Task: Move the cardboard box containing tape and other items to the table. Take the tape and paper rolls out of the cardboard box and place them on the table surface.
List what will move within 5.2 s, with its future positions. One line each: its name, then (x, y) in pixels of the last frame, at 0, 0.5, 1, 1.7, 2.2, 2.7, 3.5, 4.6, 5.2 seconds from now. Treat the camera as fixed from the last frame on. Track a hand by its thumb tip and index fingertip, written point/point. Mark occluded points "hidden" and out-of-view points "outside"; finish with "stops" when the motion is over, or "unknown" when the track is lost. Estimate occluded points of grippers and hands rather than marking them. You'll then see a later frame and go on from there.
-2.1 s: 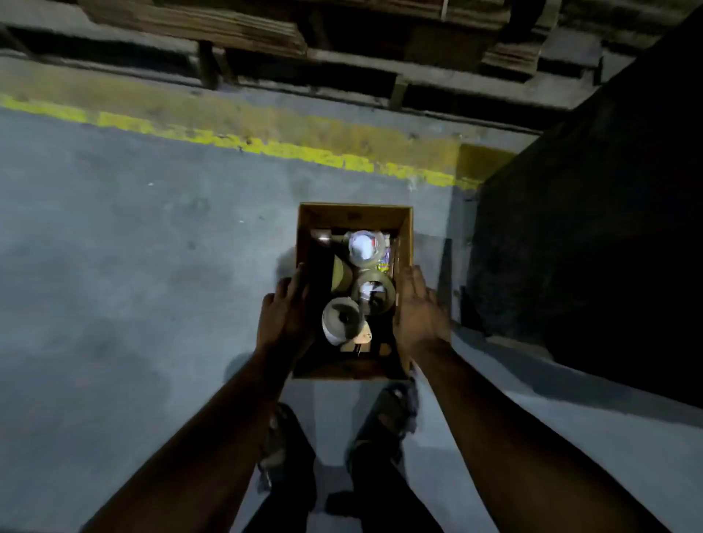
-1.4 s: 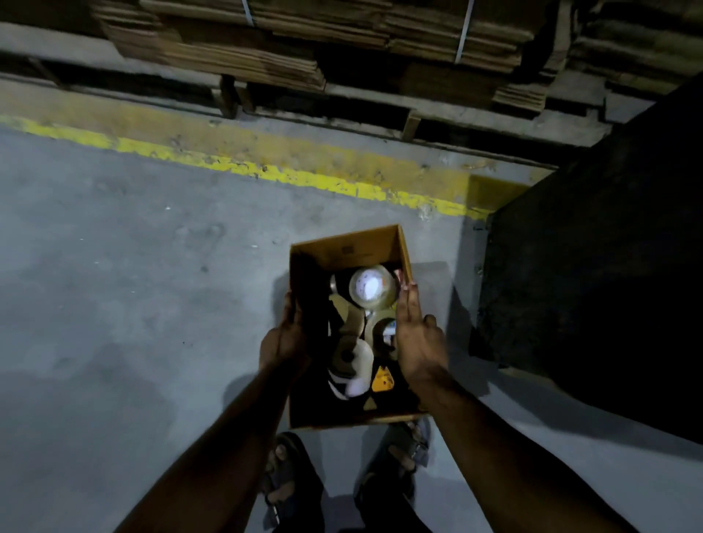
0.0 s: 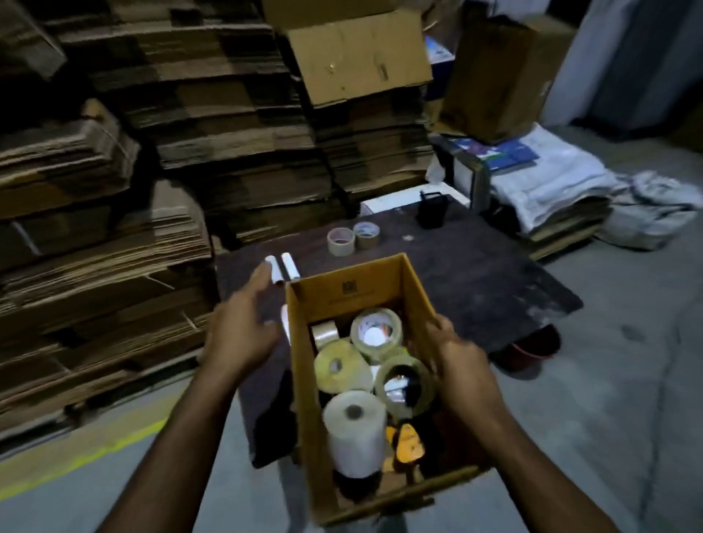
open cardboard box: (373, 385) (454, 344) (468, 279) (481, 245) stops
white printed paper: (286, 321) (286, 321) (286, 321) (286, 321) (286, 321) (310, 327) stops
pair of thin white paper rolls: (282, 267) (282, 267) (282, 267) (282, 267) (282, 267) (282, 267) (282, 267) (322, 261) (393, 322)
left hand: (273, 323)/(269, 260) (396, 304)/(382, 265) (449, 237)/(421, 212) (475, 226)/(455, 219) (473, 236)/(462, 224) (337, 330)/(317, 325) (321, 344)/(303, 338) (321, 288)/(318, 263) (402, 357)/(390, 330)
right hand: (423, 350)/(421, 326) (496, 311)/(502, 278) (512, 249)/(518, 221) (492, 226)/(481, 225) (473, 228)/(463, 225) (397, 249)/(390, 248) (334, 350)/(325, 327) (376, 296)/(370, 299) (412, 310)/(403, 305)

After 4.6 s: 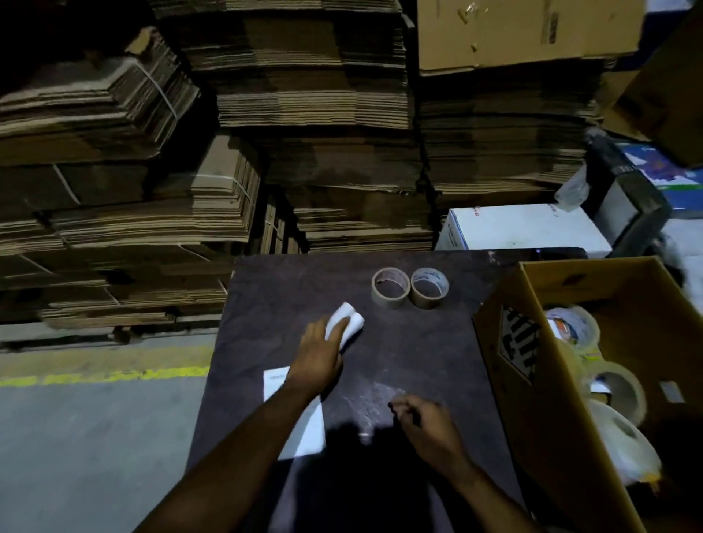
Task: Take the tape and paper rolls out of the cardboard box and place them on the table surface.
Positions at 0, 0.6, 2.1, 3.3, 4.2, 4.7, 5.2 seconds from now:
pair of thin white paper rolls: (344, 325) (403, 471) (394, 470) stops
large white label roll: (623, 443) (623, 443) (600, 449) (518, 406) (429, 422) (306, 354) (296, 322)
yellow label roll: (570, 363) (570, 363) (570, 363) (548, 366) (617, 367) (381, 341) (331, 311)
left hand: (333, 358)/(343, 320) (398, 530)/(402, 464) (597, 369)/(601, 354) (587, 468)/(519, 385) (459, 492)/(453, 411) (290, 405)/(317, 348) (285, 359)/(308, 311)
right hand: (399, 408)/(390, 409) (441, 462)/(433, 443) (655, 497)/(587, 397) (553, 363)/(550, 365) (610, 387)/(639, 318) (371, 356)/(387, 300) (310, 311)/(336, 293)

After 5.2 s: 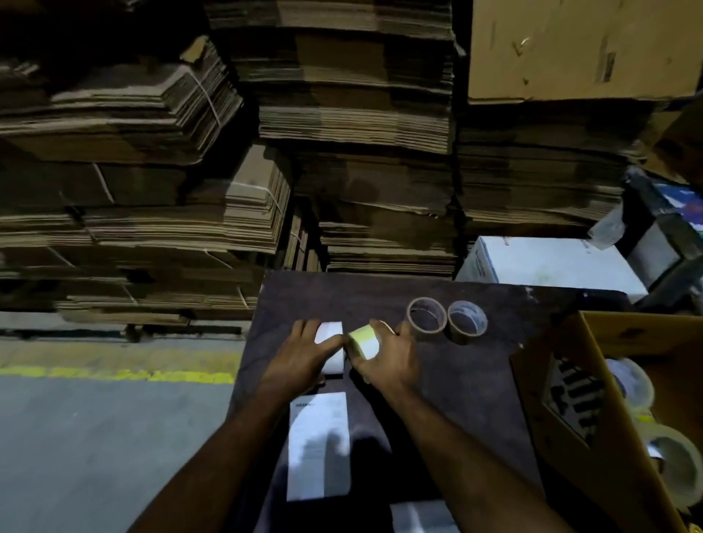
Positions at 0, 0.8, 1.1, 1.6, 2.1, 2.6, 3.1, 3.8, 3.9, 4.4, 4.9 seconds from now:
large white label roll: (327, 347) (297, 327) (305, 309) stops
yellow label roll: (368, 342) (359, 321) (352, 309) stops
pair of brown tape cores: (446, 319) (446, 319) (446, 319) (446, 319) (446, 319) (446, 319) (446, 319) (458, 361) (460, 385) (479, 480) outside
left hand: (316, 388)/(344, 339) (311, 350)/(282, 309) (315, 335)/(297, 292) (319, 361)/(299, 328) (484, 407)/(472, 358) (679, 458)/(677, 425) (523, 400)/(505, 363) (462, 400)/(459, 372) (463, 422)/(457, 399) (477, 507)/(470, 491) outside
right hand: (349, 341)/(374, 322) (355, 314)/(369, 312) (355, 312)/(367, 302) (389, 353)/(397, 322) (549, 426)/(535, 387) outside (633, 467)/(627, 425) (617, 461)/(616, 413) (620, 463)/(619, 419) (619, 460)/(624, 432) (621, 460)/(623, 439)

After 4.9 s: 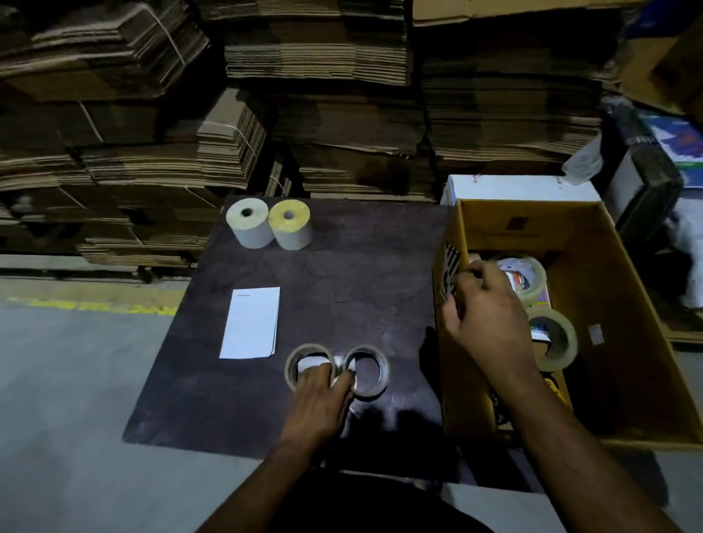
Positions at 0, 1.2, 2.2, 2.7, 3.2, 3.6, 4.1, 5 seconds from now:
pair of thin white paper rolls: (324, 371) (349, 388) (360, 325) (357, 319) (356, 331) (335, 323) stops
clear tape roll with printed core: (518, 279) (518, 279) (518, 279) (518, 279) (518, 279) (518, 279) (533, 279) (546, 267)
clear tape roll with plain core: (549, 339) (549, 339) (549, 339) (549, 339) (549, 339) (549, 339) (532, 329) (529, 332)
left hand: (352, 395)/(349, 383) (360, 388)/(354, 361) (371, 340)/(360, 308) (364, 339)/(373, 306) (361, 348)/(363, 315) (411, 310)/(410, 277) (523, 299)/(540, 274) (566, 262)/(572, 239)
right hand: (453, 302)/(463, 289) (455, 299)/(464, 291) (453, 301)/(462, 294) (457, 301)/(464, 293) (457, 300)/(463, 294) (475, 295)/(483, 276) (552, 326)/(556, 314) (544, 346)/(541, 329)

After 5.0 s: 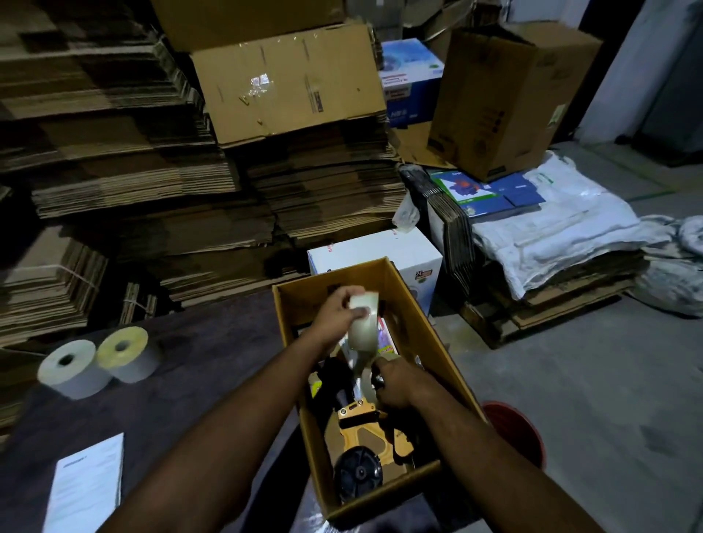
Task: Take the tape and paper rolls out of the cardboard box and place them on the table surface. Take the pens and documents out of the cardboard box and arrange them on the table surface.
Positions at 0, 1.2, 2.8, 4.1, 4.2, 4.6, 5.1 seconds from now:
clear tape roll with printed core: (364, 321) (158, 390) (194, 328) (202, 333) stops
clear tape roll with plain core: (376, 381) (348, 328) (234, 313) hidden hidden (246, 323) (246, 323)
black pen holder: hidden hidden (296, 270) (330, 269) (332, 269) (227, 282) (250, 429)
left hand: (368, 315)/(366, 295) (105, 384)/(134, 359) (196, 354)/(205, 326) unknown
right hand: (381, 392)/(379, 376) (324, 323)/(337, 306) (218, 348)/(211, 337) unknown

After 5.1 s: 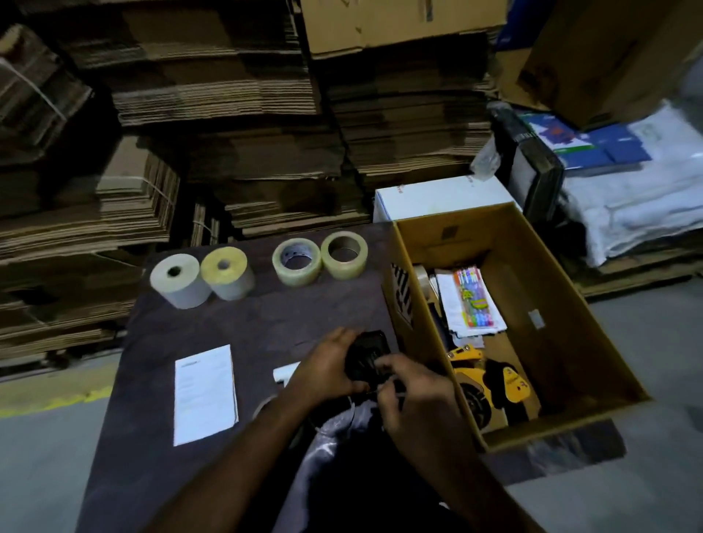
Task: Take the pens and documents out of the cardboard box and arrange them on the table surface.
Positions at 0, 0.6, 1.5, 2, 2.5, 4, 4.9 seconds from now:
dark pen: hidden (333, 339) (313, 411) (303, 415) (303, 415) hidden hidden
pack of colored pens: (472, 298) (472, 298) (472, 298) (468, 291) (464, 288) (330, 354) (291, 347)
left hand: (370, 386)/(363, 331) (338, 347)/(341, 341) (298, 439)/(289, 399) (423, 379)/(425, 352) (450, 345)/(452, 332) (283, 353)/(320, 361) (230, 287)/(232, 279)
right hand: (388, 384)/(373, 363) (391, 390)/(381, 376) (378, 402)/(368, 392) (477, 300)/(477, 297) (464, 293)/(480, 282) (306, 371)/(298, 355) (313, 342)/(277, 331)

